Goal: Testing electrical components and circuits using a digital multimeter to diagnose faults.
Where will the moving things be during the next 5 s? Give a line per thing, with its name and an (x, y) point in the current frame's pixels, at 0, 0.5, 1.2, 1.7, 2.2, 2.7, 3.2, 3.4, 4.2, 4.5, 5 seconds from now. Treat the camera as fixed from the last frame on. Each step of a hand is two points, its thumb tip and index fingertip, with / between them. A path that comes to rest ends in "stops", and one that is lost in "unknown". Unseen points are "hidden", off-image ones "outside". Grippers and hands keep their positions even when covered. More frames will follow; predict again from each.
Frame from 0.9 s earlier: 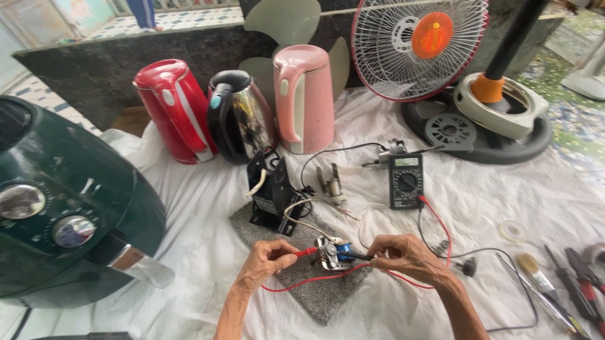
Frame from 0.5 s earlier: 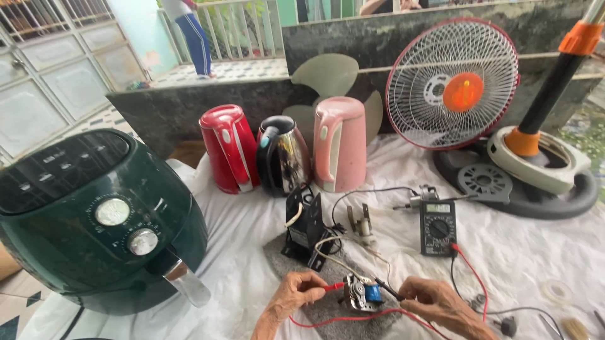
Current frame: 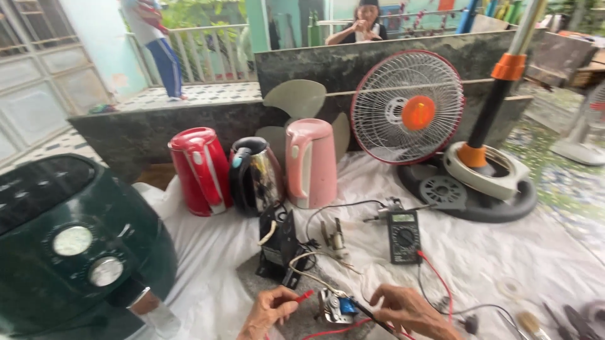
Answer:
black digital multimeter: (404, 236) (402, 231) (438, 227) (502, 239) stops
red test probe with lead: (302, 297) (304, 295) (304, 297) (298, 301) (294, 300) (295, 299) outside (469, 303) (484, 208) (474, 228) (473, 232)
black test probe with lead: (369, 314) (372, 311) (372, 311) (372, 311) (372, 311) (376, 311) (500, 244) (538, 210) (536, 209) (538, 235) (530, 251)
right hand: (373, 307)/(370, 303) (387, 242)/(421, 216) (426, 234)/(472, 215) (482, 238)/(525, 238) outside (374, 328)/(384, 319) (490, 260)/(483, 253) (517, 218)/(510, 215) (517, 211)/(511, 210) (520, 234)/(522, 245) (502, 298)/(484, 268)

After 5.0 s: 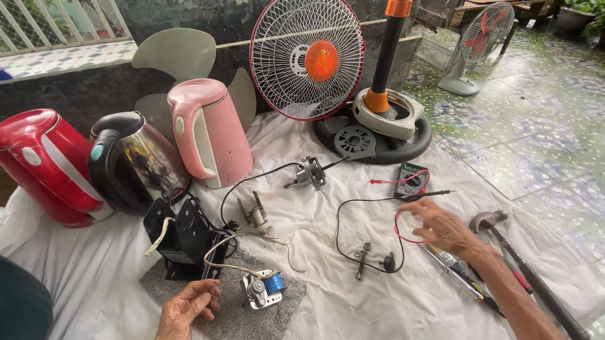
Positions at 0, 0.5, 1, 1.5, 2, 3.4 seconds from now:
red test probe with lead: (383, 181) (383, 177) (362, 186) (351, 184) stops
roll of clear tape: hidden hidden hidden hidden (416, 229) (400, 269)
right hand: (411, 237)/(394, 213) (394, 198)/(389, 197) (389, 211)/(384, 204) (415, 219)/(421, 221) (416, 248)/(414, 240) (276, 305)/(272, 272)

